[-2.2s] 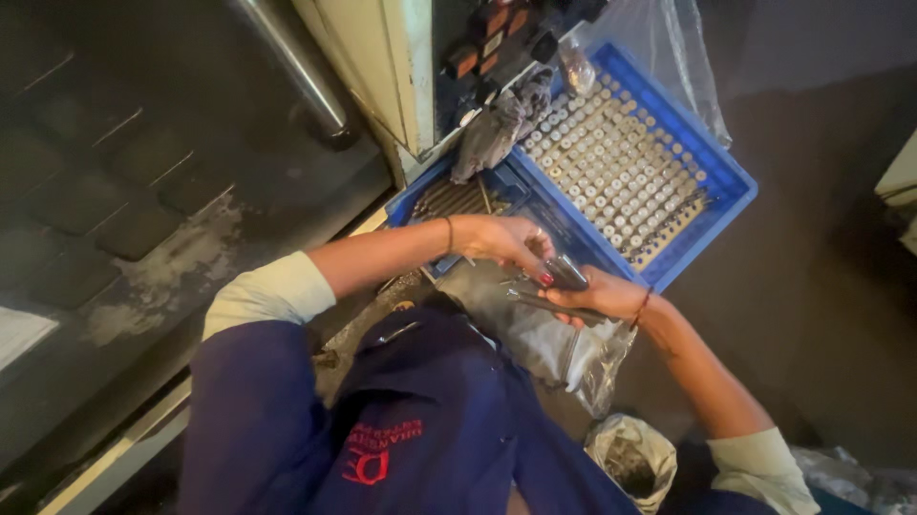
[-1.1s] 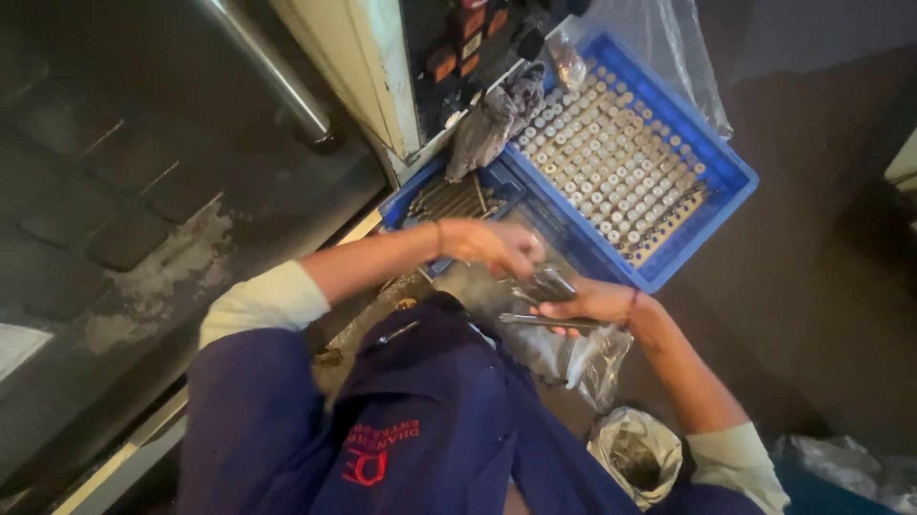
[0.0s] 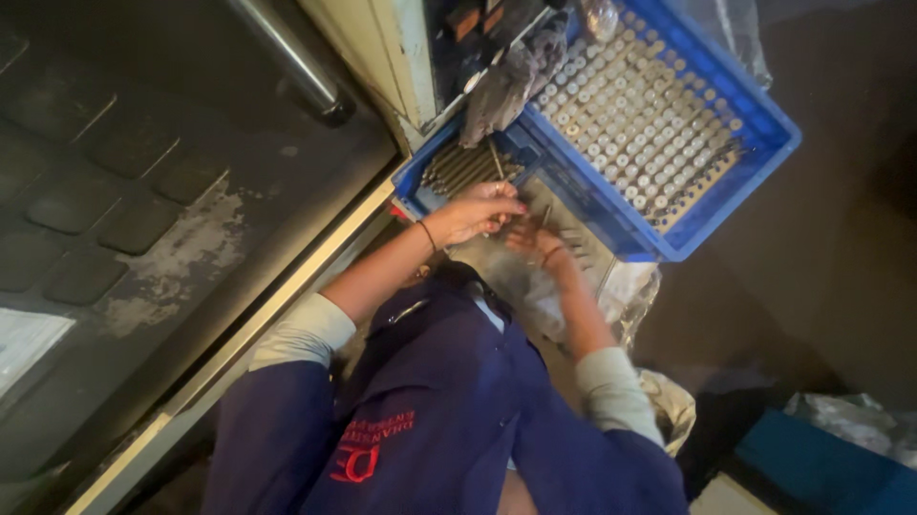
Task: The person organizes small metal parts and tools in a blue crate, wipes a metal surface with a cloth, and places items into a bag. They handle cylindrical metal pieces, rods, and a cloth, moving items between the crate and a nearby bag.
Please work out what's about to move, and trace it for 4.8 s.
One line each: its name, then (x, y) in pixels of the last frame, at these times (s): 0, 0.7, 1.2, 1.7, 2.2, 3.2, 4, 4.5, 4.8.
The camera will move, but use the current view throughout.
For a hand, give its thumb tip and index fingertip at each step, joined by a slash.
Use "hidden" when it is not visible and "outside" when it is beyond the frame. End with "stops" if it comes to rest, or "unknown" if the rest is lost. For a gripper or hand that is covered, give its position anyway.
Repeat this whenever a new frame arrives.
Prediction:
bunch of metal rods: (547, 244) (525, 196) stops
white patterned cloth: (510, 83) (510, 83) (510, 83) (510, 83) (510, 83) hidden (499, 51) (630, 184) (585, 245)
left hand: (521, 208)/(513, 200) (518, 210)/(509, 204) (514, 209)/(505, 204) (493, 226)/(483, 227) (366, 303)/(378, 302) (264, 401)/(281, 394) (543, 81)/(538, 51) (575, 247)/(600, 234) (557, 255)/(581, 214)
right hand: (519, 215)/(512, 219) (547, 222)/(548, 221) (530, 224)/(531, 222) (542, 237)/(541, 234) (498, 259)/(493, 237) (411, 364)/(401, 360) (569, 239)/(564, 229) (625, 234)/(632, 216) (582, 252)/(590, 236)

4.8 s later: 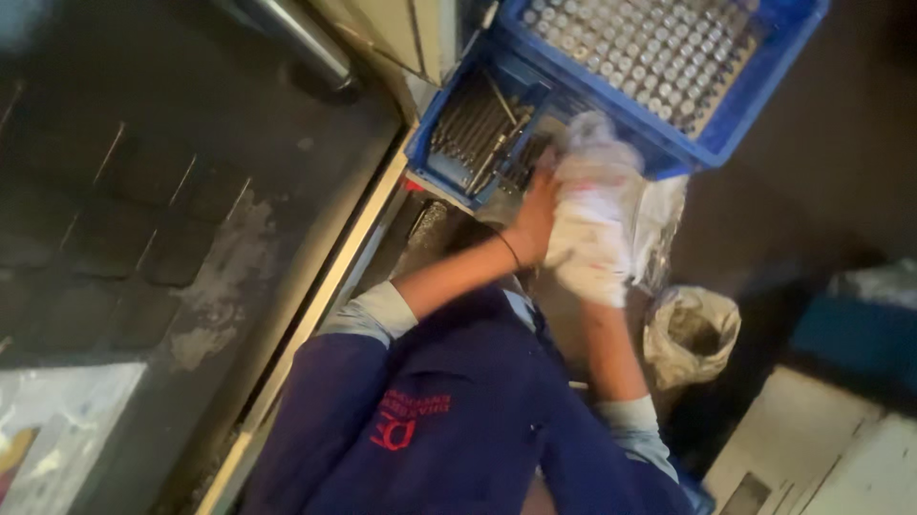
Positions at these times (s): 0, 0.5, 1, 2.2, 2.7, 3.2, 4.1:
white patterned cloth: (592, 207) (633, 277) (623, 257) (633, 202) (628, 202) (645, 166) (629, 141)
left hand: (567, 227)/(585, 181) (605, 296)/(617, 277) (621, 223)/(642, 236) (648, 195)/(638, 141) (620, 152)/(629, 171) (651, 172)/(668, 157) (624, 209)/(638, 182)
right hand: (591, 218)/(596, 199) (635, 262)/(640, 247) (621, 243)/(630, 229) (675, 176)/(644, 167) (601, 196)/(612, 172) (682, 189)/(677, 166) (643, 156)/(655, 137)

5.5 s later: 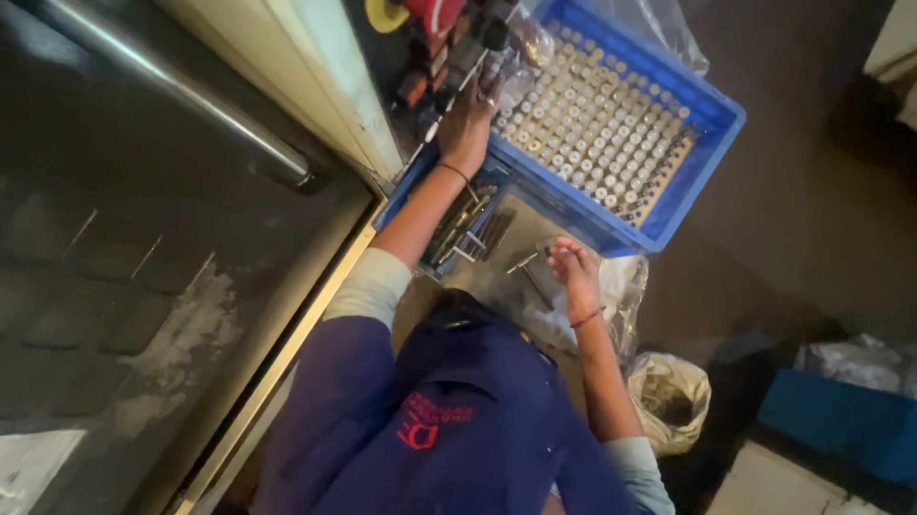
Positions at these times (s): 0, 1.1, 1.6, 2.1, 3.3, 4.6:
left hand: (480, 110)/(491, 75) (476, 183)/(460, 185) (463, 189)/(445, 184) (454, 228)/(458, 227) (442, 252)/(443, 201) (456, 246)/(444, 225)
right hand: (566, 253)/(563, 245) (550, 256)/(545, 248) (547, 265)/(541, 258) (543, 263)/(537, 258) (538, 261)/(533, 254) (537, 259)/(532, 252)

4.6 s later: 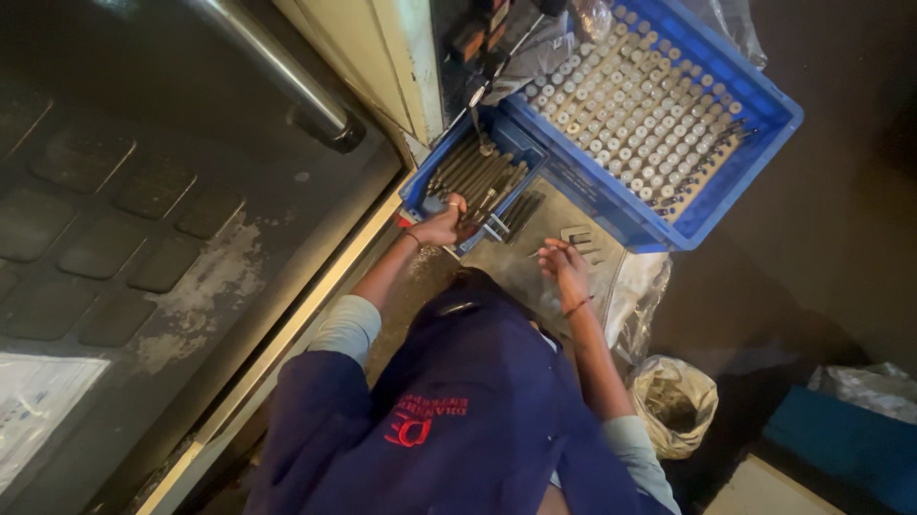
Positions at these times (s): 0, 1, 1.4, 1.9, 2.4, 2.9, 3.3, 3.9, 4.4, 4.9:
left hand: (474, 230)/(465, 208) (466, 204)/(460, 194) (480, 182)/(483, 160) (475, 188)/(484, 175) (496, 188)/(506, 178) (499, 213)/(501, 191) (496, 216)/(499, 196) (499, 215)/(500, 195) (497, 213)/(500, 193) (505, 224)/(507, 200)
right hand: (554, 249)/(549, 243) (552, 249)/(546, 243) (556, 254)/(552, 246) (552, 253)/(547, 248) (555, 258)/(550, 250) (544, 263)/(539, 249) (537, 254)/(534, 240) (572, 276)/(577, 256) stops

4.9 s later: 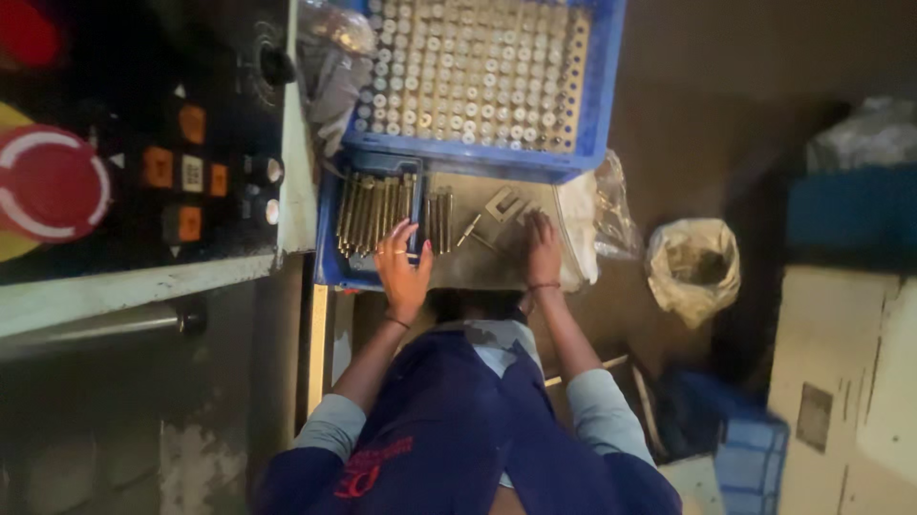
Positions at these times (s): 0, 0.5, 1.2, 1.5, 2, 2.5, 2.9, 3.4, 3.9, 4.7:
handful of clear plastic sleeves: hidden hidden hidden hidden hidden hidden (814, 207) (813, 203) (837, 203) outside
left hand: (428, 245)/(414, 225) (469, 263)/(473, 247) (539, 386)/(546, 373) (571, 371)/(579, 358) (660, 302)/(669, 292) (751, 232)/(753, 226) (794, 189)/(796, 195) (797, 189)/(794, 214) (817, 195)/(812, 203) outside
right hand: (532, 239)/(531, 214) (556, 303)/(553, 276) (609, 461)/(612, 455) (609, 395)/(617, 388) (668, 290)/(669, 280) (757, 226)/(761, 229) (813, 207)/(783, 221) (810, 201)/(795, 207) (821, 204)/(820, 206) outside

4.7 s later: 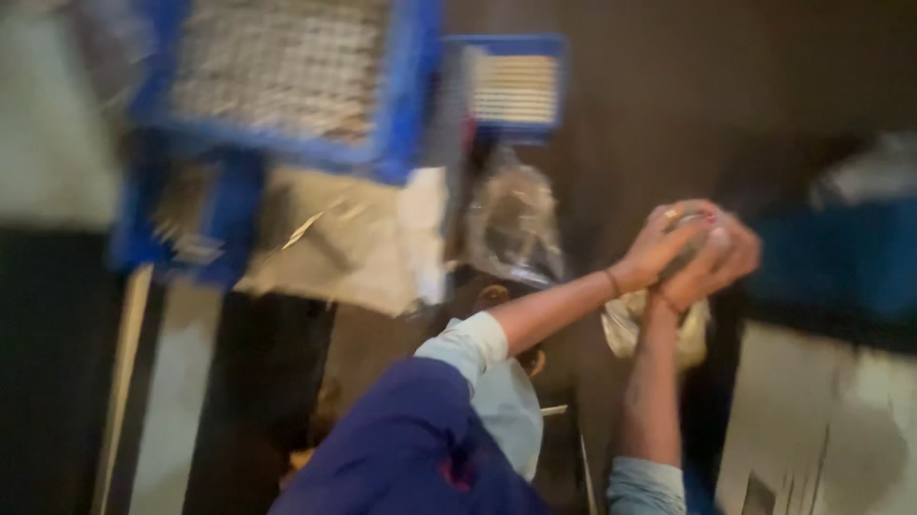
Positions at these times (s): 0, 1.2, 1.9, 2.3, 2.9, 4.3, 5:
handful of clear plastic sleeves: (688, 243) (161, 108) (114, 134) (114, 134) (114, 134) (162, 91) (144, 132)
small blue cap: hidden (230, 86) (209, 94) (238, 56) (255, 43) hidden (283, 131)
left hand: (705, 223)/(712, 222) (217, 83)/(218, 63) (189, 111)/(198, 98) (189, 110)/(190, 96) (196, 93)/(191, 79) (206, 105)/(193, 66) (199, 148)/(176, 116)
right hand: (718, 231)/(717, 226) (291, 73)/(292, 65) (224, 84)/(198, 77) (250, 74)/(229, 51) (258, 54)/(244, 36) (273, 78)/(259, 58) (265, 137)/(272, 116)

